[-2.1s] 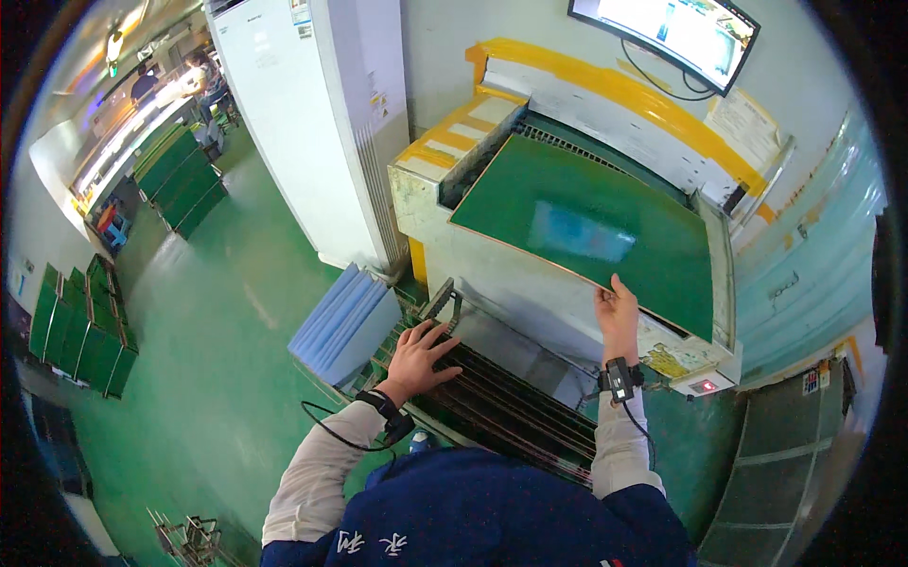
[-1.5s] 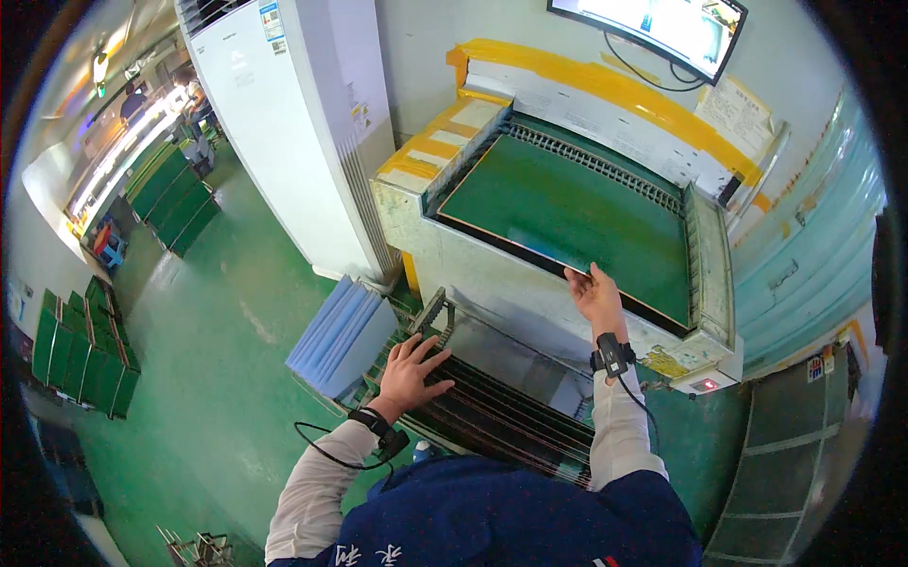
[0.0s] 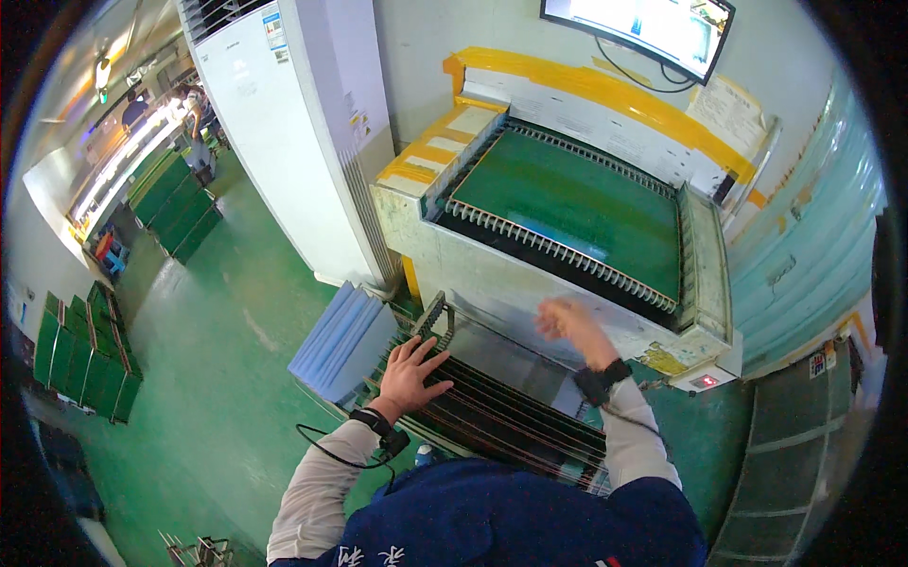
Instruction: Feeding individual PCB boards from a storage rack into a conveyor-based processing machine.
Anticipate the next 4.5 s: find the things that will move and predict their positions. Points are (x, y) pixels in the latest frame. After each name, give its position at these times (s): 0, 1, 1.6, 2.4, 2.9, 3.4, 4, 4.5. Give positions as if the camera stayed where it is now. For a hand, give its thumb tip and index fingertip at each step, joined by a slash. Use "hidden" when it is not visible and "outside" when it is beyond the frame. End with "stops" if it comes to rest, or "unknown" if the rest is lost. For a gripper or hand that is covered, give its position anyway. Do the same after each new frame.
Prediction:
right hand: (546, 303)/(540, 311) (518, 385)/(527, 389) (521, 383)/(530, 384) (520, 382)/(532, 381) stops

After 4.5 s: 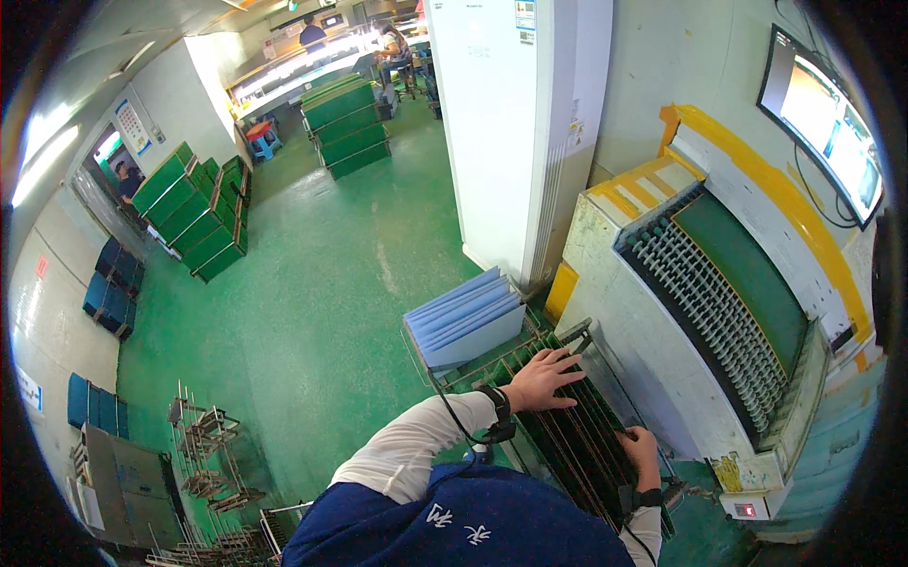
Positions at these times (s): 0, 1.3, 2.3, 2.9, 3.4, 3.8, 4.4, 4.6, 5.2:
green PCB panel: hidden (598, 415) (599, 415) (598, 414) (599, 414) (602, 413) (625, 401) (651, 397) (752, 290)
right hand: (615, 434)/(625, 432) (618, 434)/(628, 430) (618, 434)/(629, 431) (617, 434)/(629, 430) (617, 435)/(629, 432) (617, 438)/(629, 437) (653, 434)/(664, 429) (704, 438)/(718, 426) (756, 420)/(765, 408)

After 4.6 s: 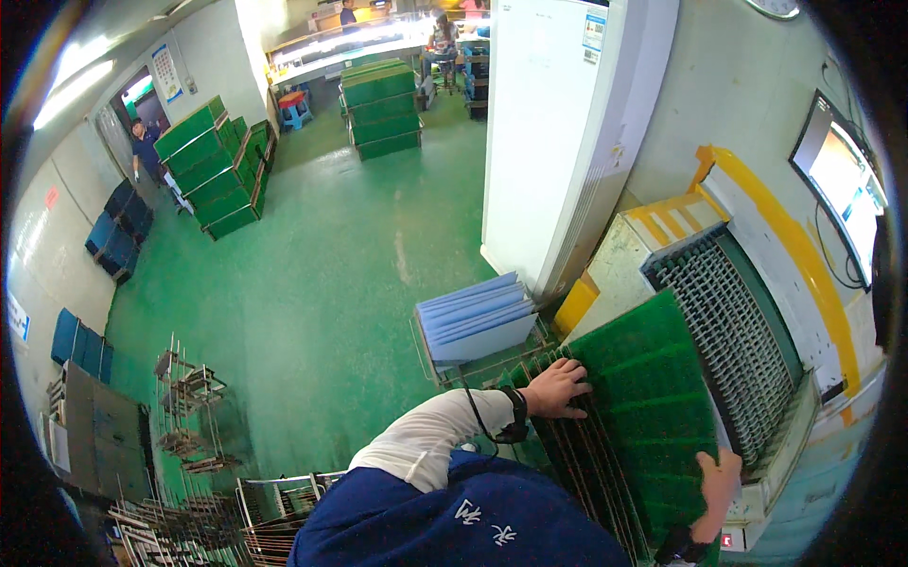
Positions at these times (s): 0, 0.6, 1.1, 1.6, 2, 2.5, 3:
green PCB panel: (653, 418) (759, 332) (721, 368) (729, 349) (733, 340) stops
right hand: (701, 461)/(714, 452) (748, 452)/(757, 443) (715, 420)/(717, 417) (724, 383)/(720, 383) (720, 379)/(707, 375) (666, 391)/(656, 394) (606, 454)/(607, 454)

